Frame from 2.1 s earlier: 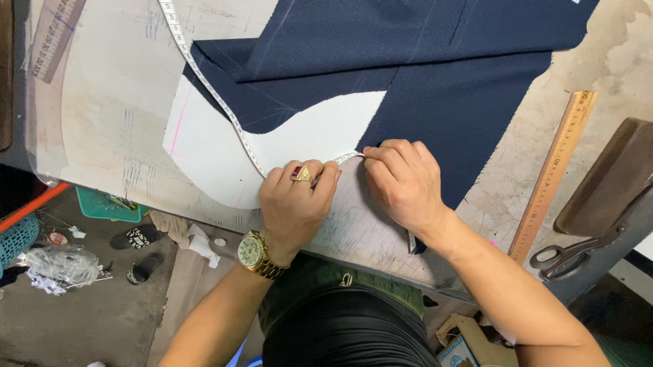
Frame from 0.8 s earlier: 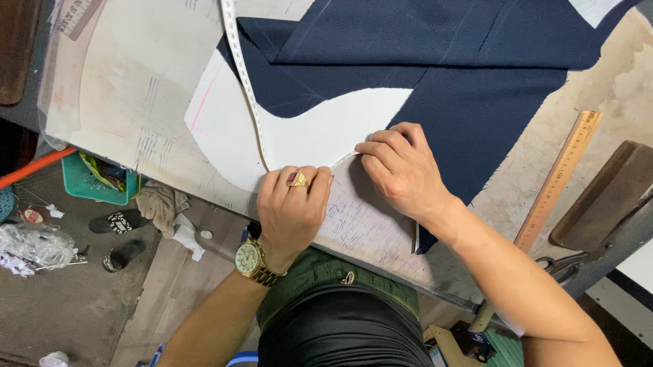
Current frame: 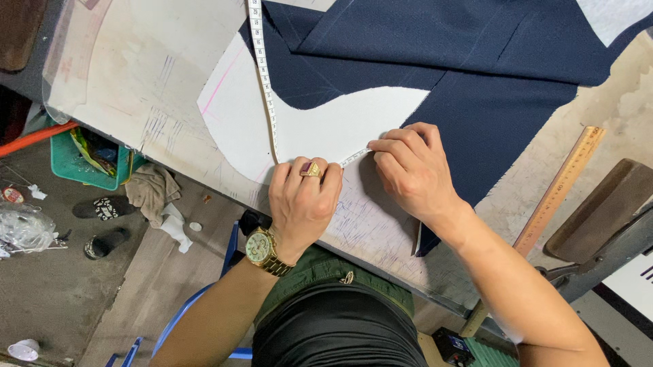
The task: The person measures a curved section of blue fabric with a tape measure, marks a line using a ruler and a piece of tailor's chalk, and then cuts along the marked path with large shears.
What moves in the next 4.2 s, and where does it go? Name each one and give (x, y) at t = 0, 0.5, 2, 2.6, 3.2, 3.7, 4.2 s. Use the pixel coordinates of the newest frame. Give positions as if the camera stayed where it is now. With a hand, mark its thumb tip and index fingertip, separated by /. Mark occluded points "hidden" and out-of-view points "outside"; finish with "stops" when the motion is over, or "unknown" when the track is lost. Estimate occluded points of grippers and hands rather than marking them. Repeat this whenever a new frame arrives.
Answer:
white and yellow tape measure: (271, 122) (271, 130) (225, 171) (208, 167) (206, 152) (204, 144) (201, 129)
left hand: (339, 167)/(334, 172) (337, 172)/(333, 173) (282, 189)/(282, 189) (259, 188)/(267, 191) (275, 188)/(273, 190) (250, 188)/(252, 187) (244, 179)/(248, 183)
right hand: (373, 156)/(378, 161) (342, 172)/(349, 173) (306, 185)/(314, 186) (309, 186)/(317, 186) (291, 192)/(296, 197) (283, 195)/(288, 200) (284, 199)/(292, 203)

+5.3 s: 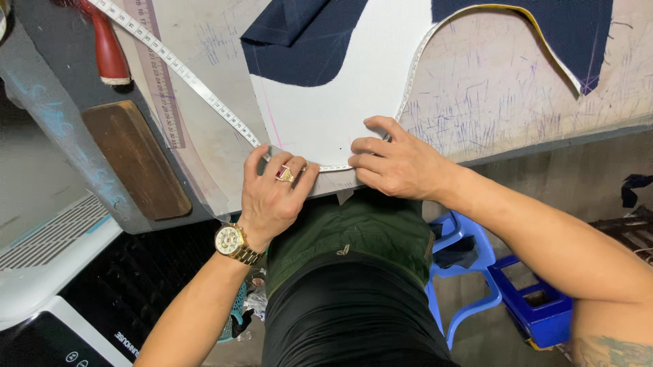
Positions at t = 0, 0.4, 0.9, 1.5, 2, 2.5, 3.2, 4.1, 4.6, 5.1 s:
white and yellow tape measure: (253, 141) (249, 138) (248, 136) (238, 130) (211, 123) (211, 122) (279, 159) outside outside outside
navy fabric piece with white interfacing: (388, 31) (388, 31) (388, 31) (388, 31) (388, 31) (388, 31) (388, 31) (388, 31) outside hidden
left hand: (307, 167)/(313, 167) (312, 165)/(314, 165) (312, 165)/(314, 166) (279, 156)/(284, 156) (273, 151)/(275, 152) (272, 149)/(274, 150) (252, 161)/(253, 156) outside outside unknown
right hand: (351, 171)/(361, 171) (351, 172)/(363, 172) (329, 172)/(332, 176) (332, 169)/(332, 174) (335, 169)/(333, 174) (334, 168)/(332, 173) (320, 175)/(317, 178) (471, 141)/(480, 128) (613, 39)/(628, 37) outside

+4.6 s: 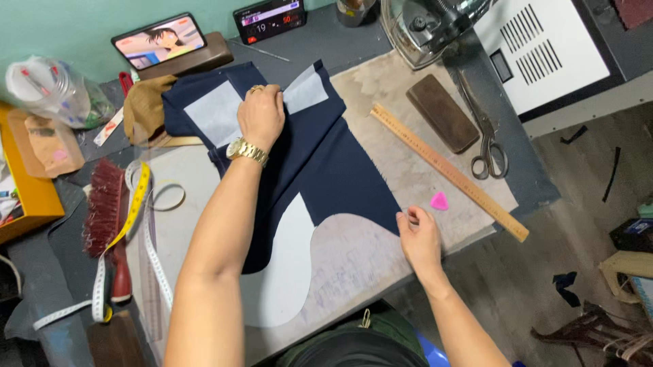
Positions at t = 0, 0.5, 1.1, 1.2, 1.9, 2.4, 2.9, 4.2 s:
navy fabric piece with white interfacing: (306, 173) (298, 113) (278, 202) (286, 208) (286, 226) (280, 222) (277, 219) (270, 213)
left hand: (281, 98)/(278, 96) (171, 21)/(179, 17) (187, 287)/(179, 280) (205, 308)/(202, 301) (302, 208)/(307, 195) (337, 293)/(338, 289) (303, 189)/(302, 179) (158, 304)/(147, 318)
right hand: (398, 216)/(407, 213) (400, 164)/(402, 165) (410, 221)/(392, 214) (410, 231)/(393, 230) (361, 294)/(355, 284) (379, 284)/(373, 275) (386, 281)/(380, 270) (419, 213)/(423, 202)

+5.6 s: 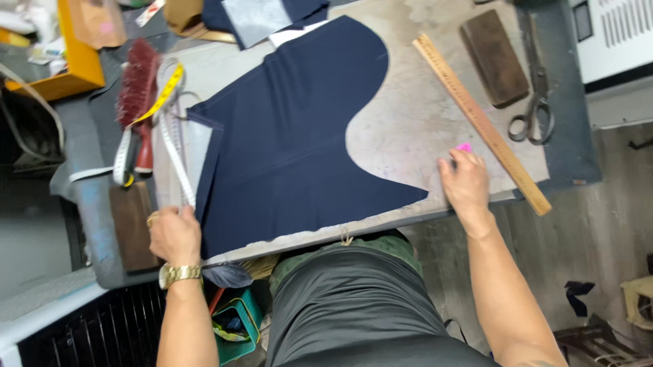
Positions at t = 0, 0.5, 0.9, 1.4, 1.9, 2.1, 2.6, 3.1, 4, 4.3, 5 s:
clear plastic ruler: (173, 163) (161, 211) (196, 176) (253, 119) (300, 116) (323, 123) (334, 120) (331, 125) stops
pink tailor's chalk: (464, 150) (460, 151) (455, 150) (311, 209) (330, 193) (362, 184) (366, 163) stops
left hand: (190, 208)/(178, 212) (160, 262)/(157, 263) unknown
right hand: (442, 162)/(448, 154) (461, 152)/(469, 142) (454, 146)/(455, 149) (323, 197)/(316, 201) (327, 180)/(323, 184) (361, 165)/(357, 165) (368, 143)/(367, 141) (367, 138)/(370, 136) (367, 143)/(374, 136) (364, 148)/(372, 140) (364, 140)/(365, 138)

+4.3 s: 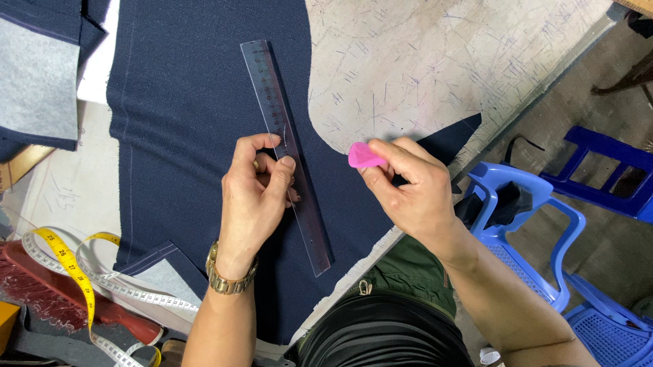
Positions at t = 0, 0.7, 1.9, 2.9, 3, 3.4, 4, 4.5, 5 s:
clear plastic ruler: (287, 158) (286, 160) (294, 121) (295, 127) (295, 127) (294, 127) (299, 139) stops
pink tailor's chalk: (365, 156) (364, 159) (345, 123) (316, 105) (316, 105) (315, 109) (319, 111) (316, 108) (314, 113)
left hand: (285, 160)/(278, 142) (284, 161)/(276, 144) (290, 134)/(282, 108) (293, 132)/(285, 106) (292, 132)/(284, 106) (292, 133)/(283, 108) (298, 144)/(287, 121) stops
right hand: (363, 163)/(366, 146) (356, 161)/(356, 156) (343, 131)/(346, 114) (322, 109)/(323, 99) (321, 109)/(321, 98) (321, 111)/(320, 102) (324, 115)/(324, 103) (321, 110)/(321, 99) (321, 115)/(318, 107)

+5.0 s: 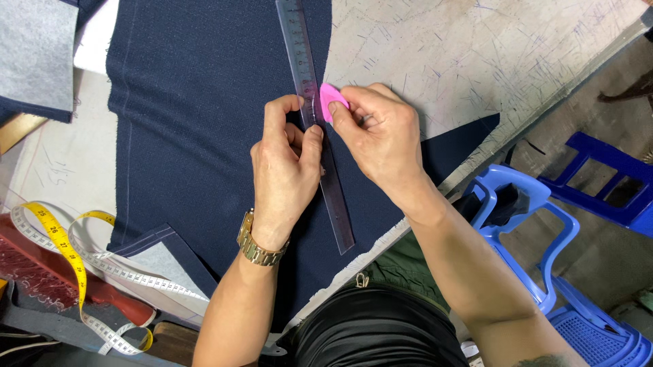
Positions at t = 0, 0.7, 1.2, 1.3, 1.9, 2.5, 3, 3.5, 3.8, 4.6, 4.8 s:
clear plastic ruler: (315, 124) (320, 142) (320, 138) (320, 138) (319, 137) (324, 146) (323, 145) (323, 145) (330, 157) (327, 153) (329, 161)
pink tailor's chalk: (333, 101) (343, 103) (331, 104) (331, 103) (331, 110) (334, 112) (329, 110) (337, 121) (348, 116) (331, 121) (346, 125)
left hand: (312, 133)/(303, 107) (316, 147)/(303, 124) (315, 145)/(303, 121) (315, 145)/(303, 120) (316, 143)/(302, 121) (322, 153)/(306, 132) (321, 152)/(306, 131) (321, 153)/(305, 134) (329, 162)/(311, 144) (326, 158)/(307, 141) (330, 164)/(310, 149)
right hand: (339, 103)/(338, 95) (350, 107)/(348, 97) (336, 108)/(335, 97) (336, 108)/(335, 97) (342, 111)/(339, 103) (342, 116)/(338, 104) (336, 113)/(333, 101) (345, 123)/(340, 114) (356, 119)/(351, 111) (341, 122)/(337, 112) (349, 127)/(344, 118)

